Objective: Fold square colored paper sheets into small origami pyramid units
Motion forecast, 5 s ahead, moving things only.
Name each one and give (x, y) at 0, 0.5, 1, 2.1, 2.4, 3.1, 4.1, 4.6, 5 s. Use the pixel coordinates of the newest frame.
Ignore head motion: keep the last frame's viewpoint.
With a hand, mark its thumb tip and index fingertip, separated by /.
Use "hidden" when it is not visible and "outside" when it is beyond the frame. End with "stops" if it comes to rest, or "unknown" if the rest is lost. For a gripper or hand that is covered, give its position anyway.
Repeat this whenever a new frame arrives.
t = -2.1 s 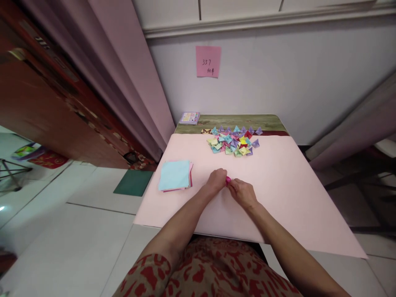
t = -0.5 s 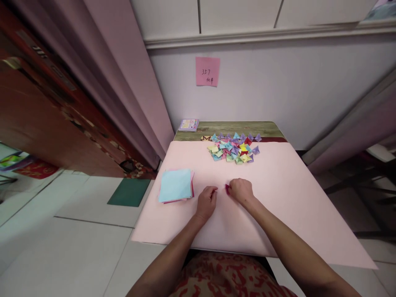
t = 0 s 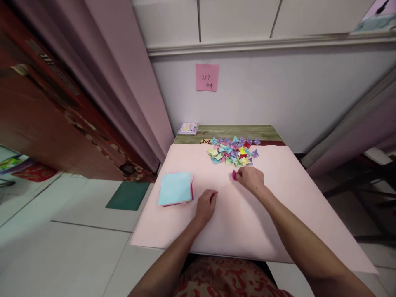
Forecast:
magenta origami unit: (235, 176) (247, 151) stops
light blue paper sheet: (175, 188) (175, 188) (175, 188) hidden hidden (174, 185) (175, 184) (175, 183) (183, 170)
left hand: (214, 196)/(218, 195) (214, 196)/(218, 195) (204, 196)/(204, 192) unknown
right hand: (239, 174)/(239, 177) (252, 157)/(251, 164) (246, 189)/(244, 189) stops

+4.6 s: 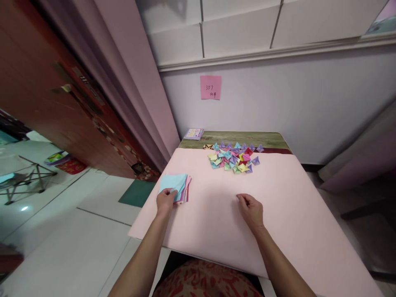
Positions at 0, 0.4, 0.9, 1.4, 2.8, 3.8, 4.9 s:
light blue paper sheet: (173, 184) (177, 172) (219, 192) (218, 194) (218, 197) (215, 208) (210, 215)
left hand: (178, 190)/(175, 190) (189, 180)/(191, 179) (212, 210)/(219, 209) (208, 209)/(216, 203) (209, 206)/(215, 195) (216, 206)/(216, 192) (213, 210)/(215, 202)
right hand: (240, 197)/(238, 198) (240, 196)/(238, 198) (240, 199)/(241, 187) (232, 204)/(227, 201) (241, 210)/(230, 205) (235, 197)/(237, 198) (233, 212)/(231, 206)

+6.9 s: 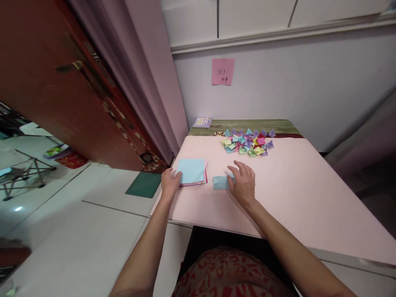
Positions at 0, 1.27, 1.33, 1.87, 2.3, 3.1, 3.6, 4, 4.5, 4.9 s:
light blue paper sheet: (223, 182) (215, 181) (215, 181) (215, 181) (215, 181) (234, 187) (242, 173) (241, 166) (241, 164) (247, 151)
left hand: (179, 172)/(173, 168) (183, 169)/(180, 166) (183, 170)/(181, 166) (180, 170)/(177, 168) (185, 171)/(176, 165) (192, 183)/(194, 171) (226, 182)/(229, 176) (226, 175)/(221, 162) (225, 176)/(223, 165) (231, 158)/(226, 150)
right hand: (230, 175)/(228, 167) (203, 166)/(206, 168) (204, 166)/(206, 167) (206, 162)/(206, 161) (204, 165)/(206, 165) (249, 187)/(246, 183) (250, 183)/(247, 174) (251, 174)/(255, 165) (238, 174)/(245, 168) (245, 161)/(247, 163)

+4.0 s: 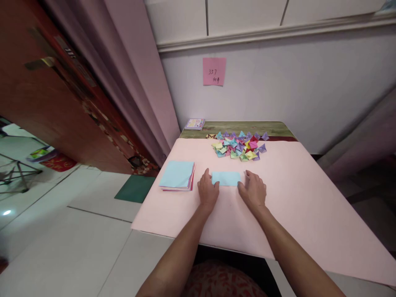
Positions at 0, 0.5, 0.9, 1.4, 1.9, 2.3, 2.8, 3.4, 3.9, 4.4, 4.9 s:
light blue paper sheet: (226, 178) (227, 175) (233, 161) (231, 147) (226, 148) (227, 145) (226, 144) (228, 149) (231, 148) stops
left hand: (216, 182)/(210, 169) (215, 183)/(212, 172) (221, 165)/(215, 156) (233, 161)/(233, 166) (230, 162)/(227, 169) (228, 159)/(229, 161) (231, 160)/(230, 162) (223, 157)/(223, 163) (220, 155)/(226, 159) (230, 161)/(227, 162) (230, 162)/(224, 157)
right hand: (242, 182)/(246, 172) (228, 182)/(236, 175) (236, 168)/(238, 170) (239, 160)/(239, 163) (238, 169)/(236, 166) (240, 167)/(237, 165) (247, 160)/(245, 153) (236, 165)/(236, 166) (243, 160)/(243, 162) (241, 161)/(241, 163) (238, 163)/(237, 165)

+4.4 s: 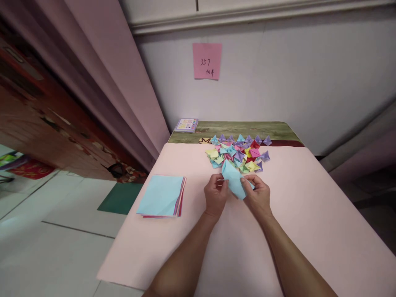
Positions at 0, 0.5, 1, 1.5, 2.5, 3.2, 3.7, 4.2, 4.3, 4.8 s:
light blue paper sheet: (235, 180) (234, 186) (240, 194) (227, 179) (233, 178) (233, 180) (233, 179) (233, 179) (235, 179) (232, 178)
left hand: (229, 180)/(226, 180) (229, 181)/(222, 173) (239, 190)/(237, 188) (225, 177)/(223, 175) (233, 182)/(233, 180) (235, 182)/(234, 181) (236, 183)/(233, 182) (236, 185)/(235, 183) (236, 184)/(235, 182) (235, 183)/(233, 179)
right hand: (243, 180)/(243, 181) (239, 183)/(238, 184) (239, 186)/(239, 189) (237, 186)/(234, 177) (245, 179)/(245, 169) (238, 182)/(241, 187) (251, 180)/(253, 171) (242, 185)/(243, 181) stops

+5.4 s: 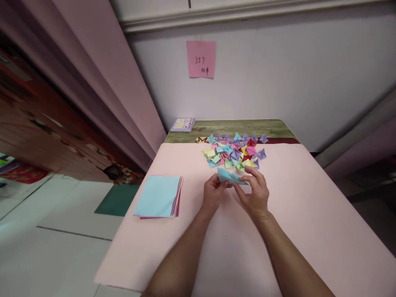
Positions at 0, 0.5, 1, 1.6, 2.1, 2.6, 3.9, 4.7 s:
right hand: (236, 182)/(241, 180) (235, 183)/(241, 184) (231, 187)/(234, 182) (231, 186)/(234, 183) (231, 184)/(236, 183) (234, 183)/(236, 186) (230, 190)/(229, 186) (241, 176)/(247, 172)

